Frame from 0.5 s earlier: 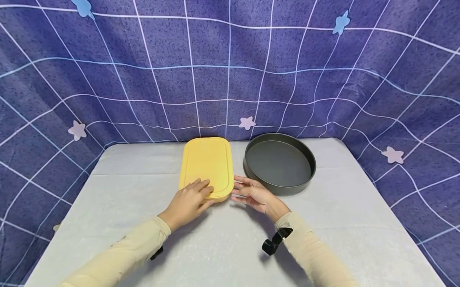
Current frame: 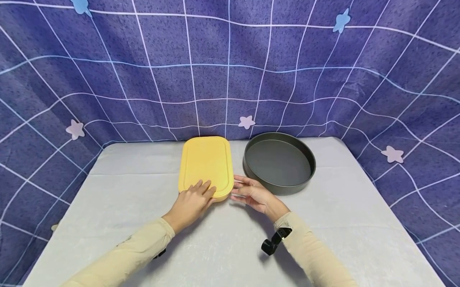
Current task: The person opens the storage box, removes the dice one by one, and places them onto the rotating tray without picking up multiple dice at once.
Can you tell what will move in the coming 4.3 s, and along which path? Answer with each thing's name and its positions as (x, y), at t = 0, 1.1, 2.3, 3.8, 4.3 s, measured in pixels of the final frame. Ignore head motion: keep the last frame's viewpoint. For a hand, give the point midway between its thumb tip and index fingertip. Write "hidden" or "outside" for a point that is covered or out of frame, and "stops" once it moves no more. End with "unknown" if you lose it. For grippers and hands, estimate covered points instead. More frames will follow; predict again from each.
yellow plastic lid: (206, 166) (206, 165) (205, 161) (149, 149) (145, 165)
left hand: (211, 194) (204, 190) (202, 180) (122, 169) (124, 186)

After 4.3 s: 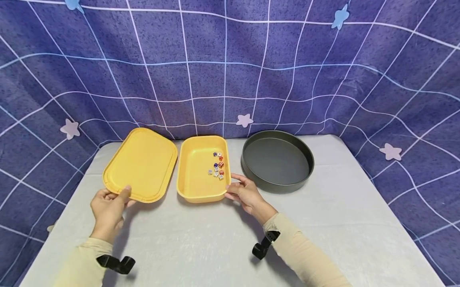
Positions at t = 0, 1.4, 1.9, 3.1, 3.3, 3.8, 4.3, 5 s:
yellow plastic lid: (142, 165) (152, 177) stops
left hand: (120, 187) (139, 209) (137, 210) (143, 188) (149, 181) (163, 176) (171, 174) (193, 163)
right hand: (223, 182) (224, 182) (223, 182) (289, 146) (304, 146) (309, 153) (305, 159) (305, 160)

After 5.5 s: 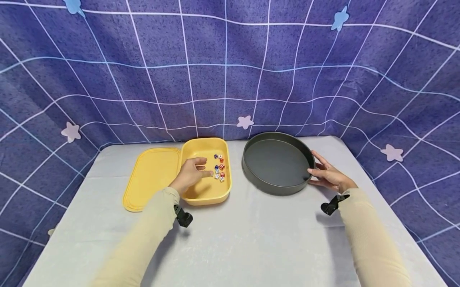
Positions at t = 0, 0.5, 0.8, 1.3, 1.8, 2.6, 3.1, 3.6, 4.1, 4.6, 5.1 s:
small white die: (212, 174) (212, 174) (212, 174) (211, 174) (212, 174) (214, 162) (245, 155) (262, 159) (270, 163) (271, 166) (272, 167)
left hand: (204, 166) (204, 172) (206, 173) (207, 174) (207, 175) (209, 164) (240, 157) (259, 160) (266, 164) (266, 166) (267, 167)

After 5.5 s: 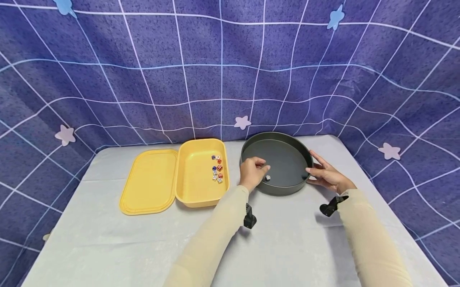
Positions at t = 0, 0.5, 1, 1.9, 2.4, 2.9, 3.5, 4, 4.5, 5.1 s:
small white die: (215, 178) (215, 178) (215, 178) (215, 178) (215, 178) (215, 178) (215, 177) (209, 176) (219, 159) (254, 152)
left hand: (262, 164) (242, 160) (221, 160) (208, 179) (210, 180) (210, 180) (210, 179) (205, 178) (214, 160) (248, 154)

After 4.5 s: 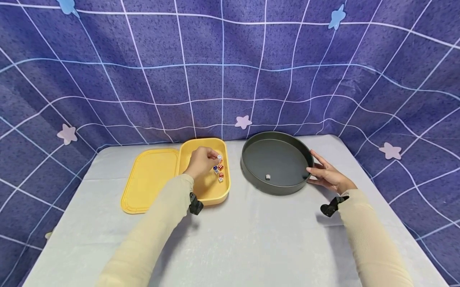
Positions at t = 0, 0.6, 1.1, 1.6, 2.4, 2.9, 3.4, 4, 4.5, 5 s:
small white die: (220, 158) (254, 151) (265, 159) (264, 165) (264, 173) stops
left hand: (215, 160) (249, 154) (260, 160) (260, 165) (260, 165) (251, 157) (230, 157) (214, 170) (214, 181) (216, 182)

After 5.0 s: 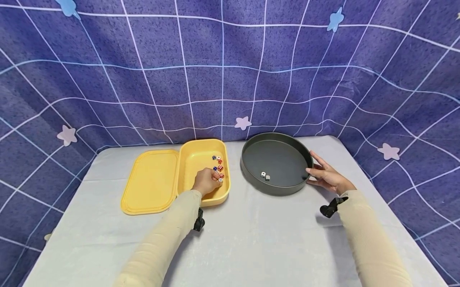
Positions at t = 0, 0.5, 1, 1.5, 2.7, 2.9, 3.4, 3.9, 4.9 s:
small white die: (221, 181) (220, 180) (215, 177) (219, 166) (272, 161) (275, 165) (275, 170) (276, 170) (275, 178)
left hand: (216, 182) (215, 182) (211, 180) (212, 168) (267, 162) (270, 166) (271, 170) (272, 171) (257, 161)

